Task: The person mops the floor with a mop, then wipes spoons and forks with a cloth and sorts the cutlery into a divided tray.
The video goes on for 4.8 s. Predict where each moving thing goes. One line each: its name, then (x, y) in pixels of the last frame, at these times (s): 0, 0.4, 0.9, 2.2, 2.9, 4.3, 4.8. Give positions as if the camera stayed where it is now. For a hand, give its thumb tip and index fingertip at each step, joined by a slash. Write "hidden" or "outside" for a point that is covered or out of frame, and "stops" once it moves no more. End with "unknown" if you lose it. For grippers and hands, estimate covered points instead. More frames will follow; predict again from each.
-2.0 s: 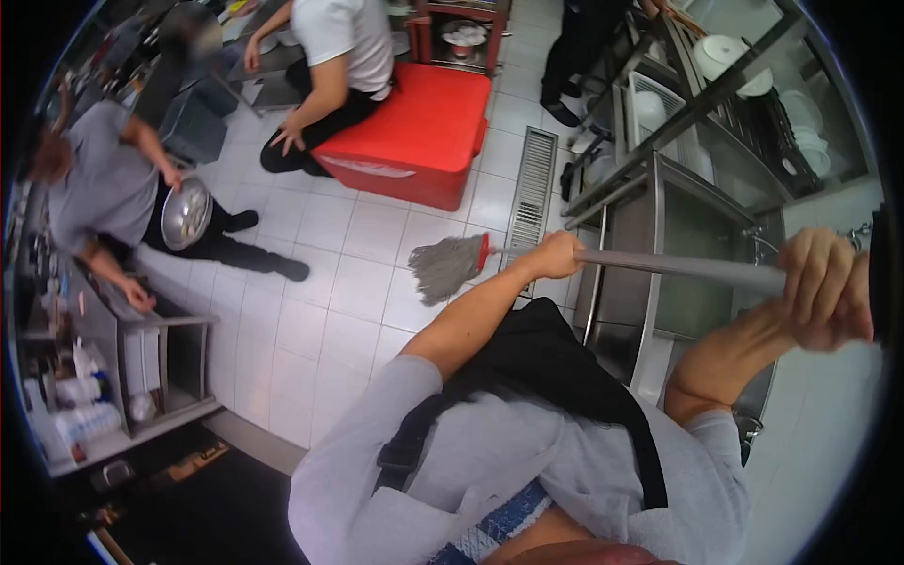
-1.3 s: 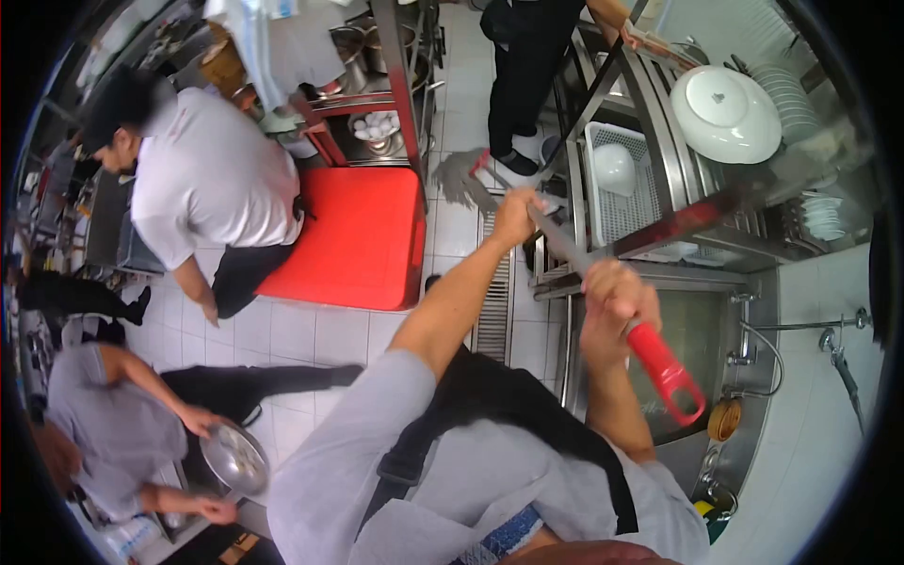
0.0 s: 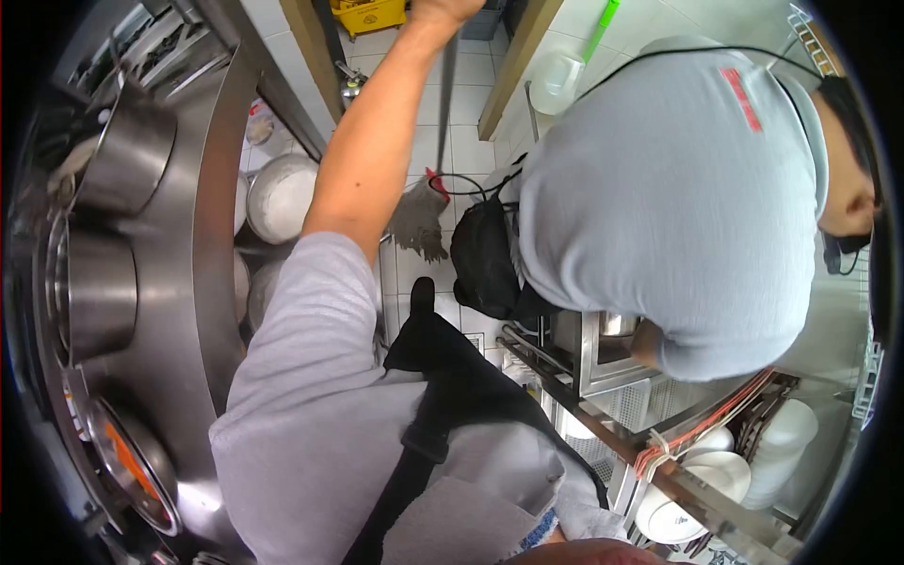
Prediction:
string mop with grey and red handle: (446, 99) (543, 32) (561, 42) hidden hidden hidden hidden
left hand: outside outside (412, 183)/(402, 182) (538, 527)/(534, 520) outside outside outside
right hand: (522, 413)/(520, 417) (525, 384)/(521, 388) (507, 392)/(504, 392) unknown

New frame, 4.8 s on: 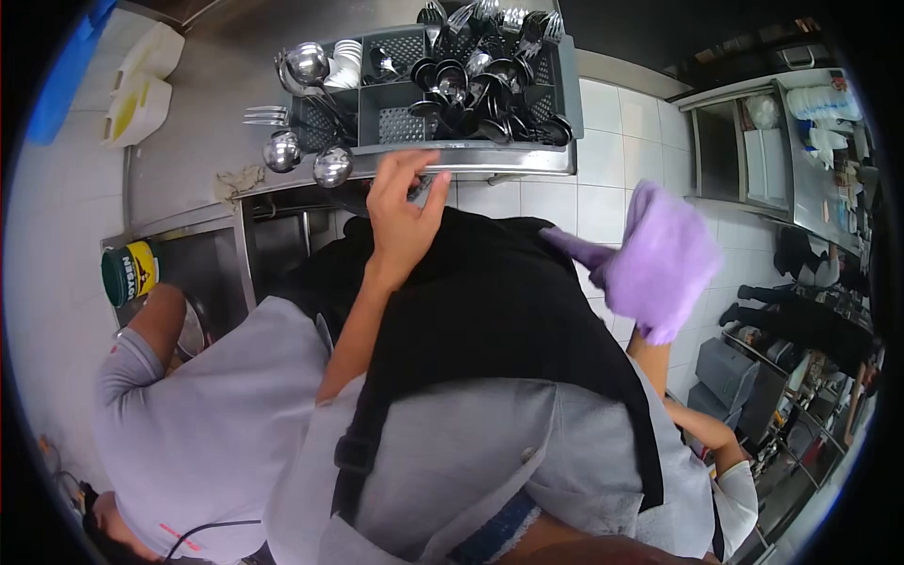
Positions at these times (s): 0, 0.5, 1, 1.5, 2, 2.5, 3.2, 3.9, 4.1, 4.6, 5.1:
purple cloth: (658, 260) (688, 118) (663, 118) (644, 83) (650, 59) (646, 70) (679, 50) (759, 185) (769, 205) (783, 237) (743, 272)
metal spoon: hidden (440, 97) (648, 18) (602, 60) (604, 51) hidden hidden hidden (752, 200) (776, 212) (729, 236)
left hand: (449, 176)/(442, 152) (438, 99)/(439, 87) (657, 29)/(640, 10) (601, 66)/(598, 71) (604, 55)/(596, 82) (620, 65)/(618, 77) (673, 52)/(662, 65) (743, 196)/(741, 187) (743, 207)/(735, 221) (784, 214)/(776, 203) (614, 329)/(576, 338)
right hand: (674, 227)/(675, 215) (686, 95)/(680, 82) (629, 74)/(617, 59) (608, 39)/(596, 24) (619, 24)/(609, 9) (599, 49)/(589, 36) (648, 51)/(637, 37) (750, 168)/(748, 154) (772, 181)/(770, 169) (774, 230)/(770, 224) (726, 284)/(719, 278)

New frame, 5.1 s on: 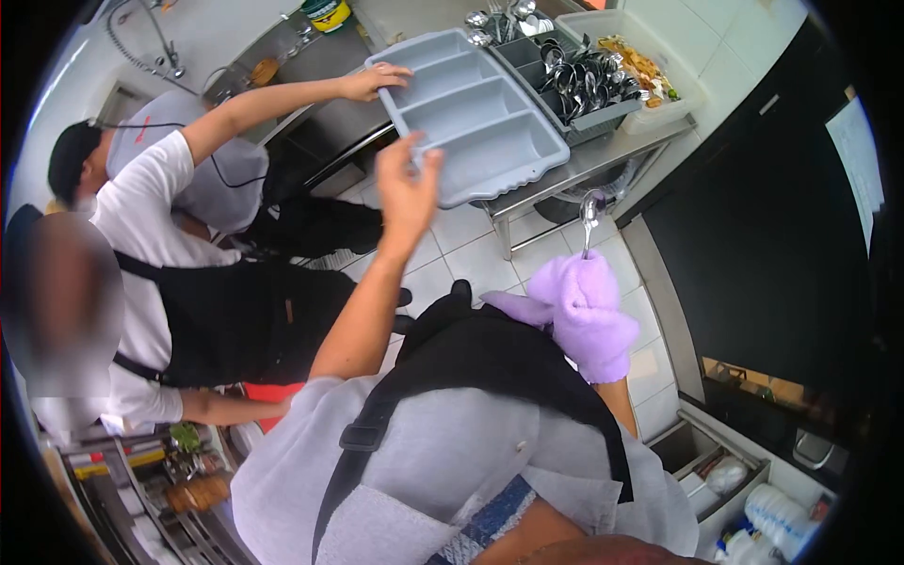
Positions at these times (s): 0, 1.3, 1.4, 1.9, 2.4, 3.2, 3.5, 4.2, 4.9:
purple cloth: (582, 311) (448, 135) (442, 137) (493, 103) (457, 90) (472, 131) (496, 205) (561, 166) (564, 121)
dark grey perforated cutlery basket: (565, 82) (565, 82) (565, 82) (558, 79) (531, 95) (536, 109) stops
light grey four-compartment tray: (466, 116) (354, 39) (343, 34) outside outside outside outside (589, 10) outside
metal spoon: (588, 233) (296, 69) (290, 64) (306, 40) (421, 6) outside outside (539, 2) outside
left hand: (440, 152)/(421, 136) (316, 68)/(322, 67) (307, 64)/(313, 63) (320, 25)/(320, 30) outside outside outside (569, 21)/(559, 22) outside
right hand: (553, 287)/(552, 277) (442, 117)/(446, 123) (434, 118)/(438, 122) (508, 76)/(517, 77) (428, 96)/(463, 86) (462, 131)/(484, 117) (482, 186)/(494, 192) (567, 134)/(570, 137) (573, 104)/(578, 108)

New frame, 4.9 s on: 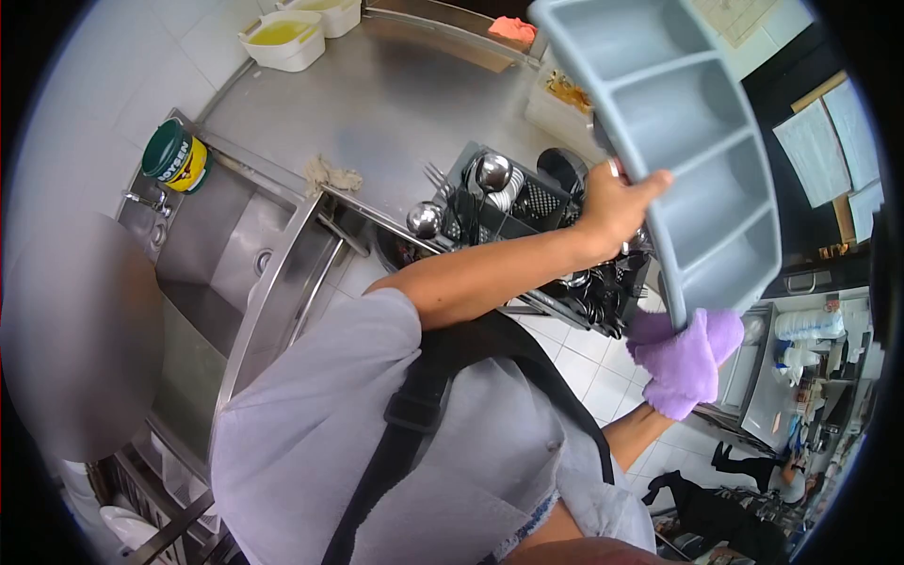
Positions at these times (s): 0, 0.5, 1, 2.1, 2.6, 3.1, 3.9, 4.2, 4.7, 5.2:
purple cloth: (685, 356) (694, 393) (642, 391) (610, 367) (588, 344) (574, 313) (573, 291) (556, 293) (595, 391) (621, 376)
light grey four-compartment tray: (678, 148) (449, 40) (398, 95) stops
metal spoon: (616, 177) (392, 88) (345, 160) (392, 96) (491, 115) (526, 137) (598, 192) (515, 134) (459, 103) (474, 128)
left hand: (667, 173)/(653, 166) (397, 50)/(397, 60) (348, 149)/(357, 150) (379, 118)/(379, 104) (454, 128)/(469, 144) (568, 279)/(544, 300) (610, 188)/(598, 193) (575, 209)/(570, 220) (470, 79)/(472, 80) (574, 242)/(571, 230)
right hand: (682, 328)/(688, 333) (713, 388)/(724, 394) (646, 361)/(665, 354) (546, 345)/(564, 321) (555, 305)/(582, 284) (546, 281)/(579, 259) (569, 248)/(584, 232) (556, 261)/(559, 240) (603, 360)/(618, 351) (610, 345)/(620, 336)

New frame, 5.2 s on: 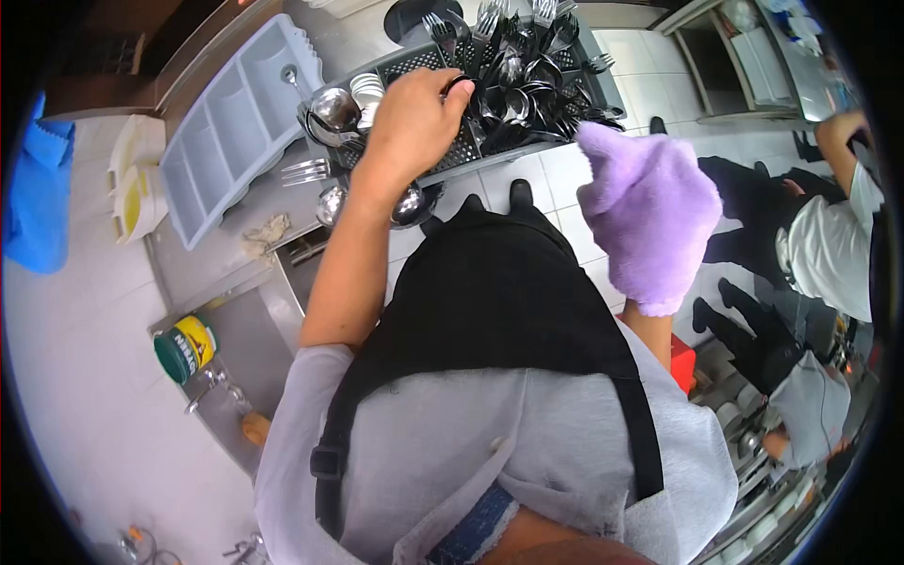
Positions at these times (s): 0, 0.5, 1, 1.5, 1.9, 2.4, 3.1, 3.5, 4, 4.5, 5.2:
purple cloth: (650, 215) (609, 124) (570, 118) (529, 135) (548, 123) (544, 106) (463, 220) (527, 209) (639, 181) (608, 152) (596, 116)
metal spoon: (458, 85) (511, 35) (487, 164) (493, 59) (504, 34) (495, 2) (207, 51) (288, 73) hidden hidden hidden
metal spoon: hidden hidden hidden hidden hidden hidden hidden hidden (460, 95) (462, 85) (559, 27)
left hand: (470, 87)/(457, 77) (505, 19)/(507, 14) (497, 145)/(498, 157) (473, 103)/(481, 136) (485, 93)/(494, 114) (486, 83)/(481, 97) (214, 69)/(239, 62) (291, 91)/(290, 94) (468, 110)/(451, 103) (444, 67)/(443, 58) (512, 68)/(521, 74)
right hand: (608, 180)/(611, 163) (557, 101)/(555, 90) (528, 73)/(535, 39) (474, 99)/(477, 63) (477, 101)/(477, 62) (469, 63)/(451, 31) (447, 215)/(413, 193) (487, 202)/(483, 155) (614, 161)/(634, 135) (587, 116)/(593, 99) (539, 72)/(539, 21)

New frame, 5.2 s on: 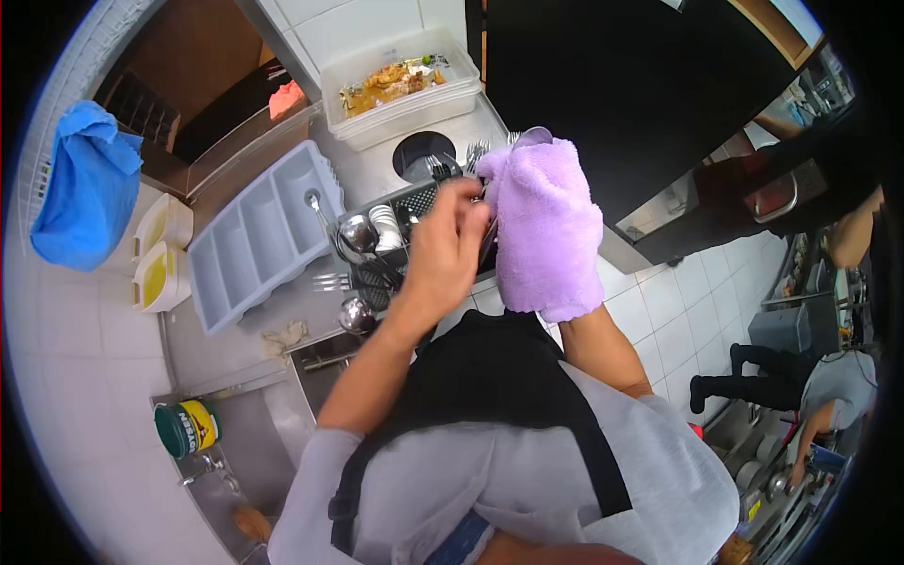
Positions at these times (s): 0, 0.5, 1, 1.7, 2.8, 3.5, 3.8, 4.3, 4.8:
purple cloth: (544, 226) (546, 207) (534, 197) (503, 226) (497, 285) (584, 254) (550, 237) (536, 249) (580, 243)
metal spoon: (511, 169) (481, 218) (485, 214) (470, 146) (293, 183) (329, 208) hidden hidden hidden
metal spoon: hidden hidden hidden hidden hidden (461, 216) (465, 180) (496, 211) (524, 239)
left hand: (486, 201)/(493, 204) (474, 235)/(471, 264) (487, 230)/(481, 254) (433, 211)/(435, 222) (295, 200)/(297, 206) (460, 208)/(449, 199) (454, 169)/(456, 162) (483, 247)/(487, 255) (515, 250)/(516, 272)
right hand: (505, 201)/(501, 166) (515, 227)/(504, 169) (493, 203)/(493, 155) (466, 215)/(457, 188) (452, 266)/(474, 251) (570, 219)/(584, 197) (530, 212)/(535, 182) (503, 250)/(496, 224) (526, 228)/(531, 201)

